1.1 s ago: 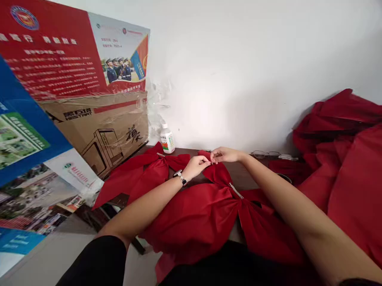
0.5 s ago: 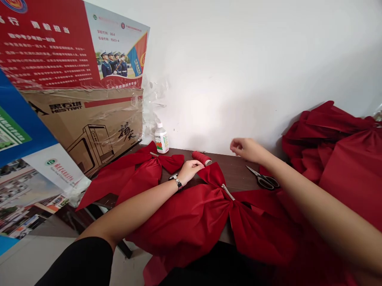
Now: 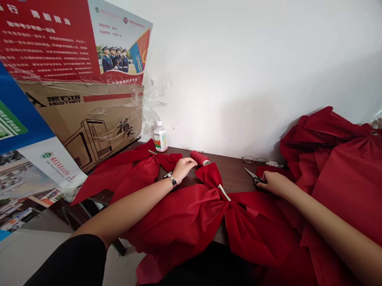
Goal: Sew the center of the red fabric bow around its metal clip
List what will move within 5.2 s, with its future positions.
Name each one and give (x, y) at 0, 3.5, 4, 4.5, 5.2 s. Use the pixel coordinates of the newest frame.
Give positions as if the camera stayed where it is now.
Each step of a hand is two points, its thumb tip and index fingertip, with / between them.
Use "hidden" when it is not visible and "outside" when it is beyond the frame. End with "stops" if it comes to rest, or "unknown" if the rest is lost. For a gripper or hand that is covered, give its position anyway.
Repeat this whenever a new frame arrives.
black-handled scissors: (257, 179) (207, 174) (208, 171) (209, 175) (204, 173)
right hand: (258, 184)/(263, 184) (207, 176)/(215, 184) (210, 169)/(215, 181) (211, 171)/(217, 186) (205, 170)/(211, 183)

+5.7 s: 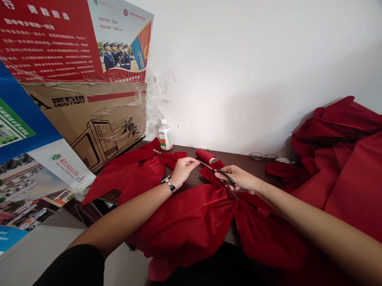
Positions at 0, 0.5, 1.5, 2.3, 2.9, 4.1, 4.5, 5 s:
black-handled scissors: (217, 172) (218, 174) hidden (245, 172) (252, 176) (247, 178) stops

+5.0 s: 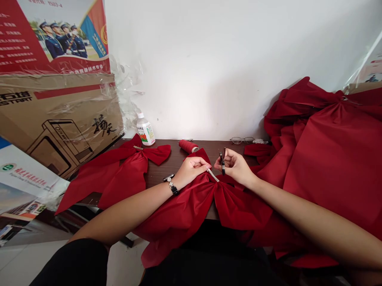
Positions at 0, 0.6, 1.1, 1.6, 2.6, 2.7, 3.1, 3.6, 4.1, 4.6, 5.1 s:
black-handled scissors: (223, 161) (217, 156) (212, 167) stops
left hand: (213, 165)/(209, 170) (204, 157)/(203, 161) (196, 149)/(195, 154) (195, 150)/(193, 156) (193, 148)/(193, 154) (193, 149)/(193, 154) (194, 149)/(194, 155) stops
right hand: (214, 170)/(224, 162) (213, 163)/(218, 171) (210, 169)/(216, 179) stops

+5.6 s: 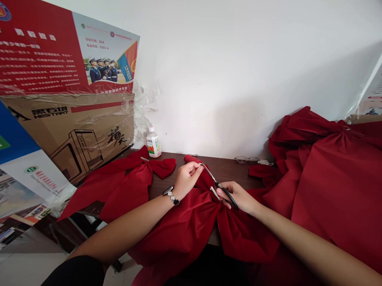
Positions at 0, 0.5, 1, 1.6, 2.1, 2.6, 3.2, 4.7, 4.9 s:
black-handled scissors: (218, 185) (219, 181) (226, 175) (235, 181) (243, 178) (242, 178) (235, 185) (237, 176) (223, 175)
left hand: (203, 167)/(201, 173) (201, 165)/(200, 171) (207, 171)/(205, 177) (217, 185)/(214, 190) (216, 181)/(213, 186) (215, 181)/(215, 184) (218, 184)/(215, 188) (222, 197)/(220, 199) (224, 205)/(221, 206)
right hand: (215, 192)/(223, 200) (217, 186)/(227, 196) (216, 186)/(219, 187) (216, 189)/(221, 189) (221, 181)/(225, 182) (221, 180)/(223, 179) (217, 189)/(219, 189) (245, 178)/(244, 175) (231, 168)/(227, 165)

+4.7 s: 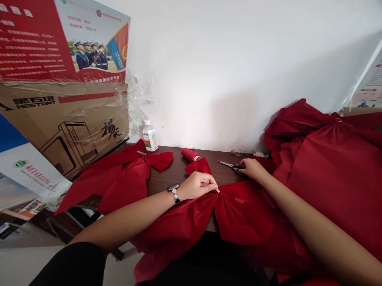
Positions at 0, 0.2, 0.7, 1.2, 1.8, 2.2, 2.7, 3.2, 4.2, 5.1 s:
spool of red thread: (190, 155) (190, 155) (187, 152) (201, 148) (184, 151) (183, 151) (195, 155) (198, 157) (214, 146) (214, 146)
left hand: (219, 188)/(216, 190) (220, 195)/(218, 197) (218, 192)/(216, 195) (192, 153)/(191, 155) (189, 151)/(188, 151) (185, 149)/(185, 149) (202, 162)/(203, 160) (200, 160)/(201, 161) (210, 169)/(210, 174) (214, 168)/(213, 173)
right hand: (240, 170)/(239, 167) (227, 161)/(224, 158) (188, 149)/(190, 152) (207, 144)/(198, 150) (199, 152)/(201, 162) (199, 154)/(205, 156) (199, 152)/(200, 155) (202, 148)/(201, 150) (215, 129)/(219, 134) (222, 171)/(223, 171)

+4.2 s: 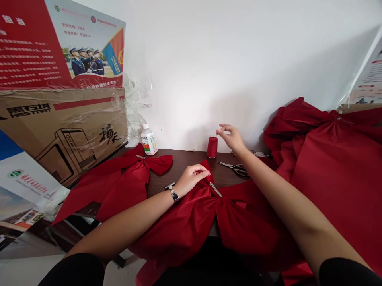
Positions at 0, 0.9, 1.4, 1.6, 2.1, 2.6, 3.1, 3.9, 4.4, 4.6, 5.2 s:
left hand: (210, 171)/(210, 176) (214, 170)/(213, 174) (219, 172)/(217, 176) (219, 172)/(217, 178) (218, 172)/(215, 177) (216, 171)/(217, 175) (218, 174)/(219, 176) (219, 174)/(218, 179) stops
right hand: (214, 130)/(218, 135) (222, 172)/(223, 172) (219, 177)/(219, 176) (219, 178)/(221, 177) (223, 177)/(222, 180) (220, 178)/(219, 179) (220, 181)/(219, 180) stops

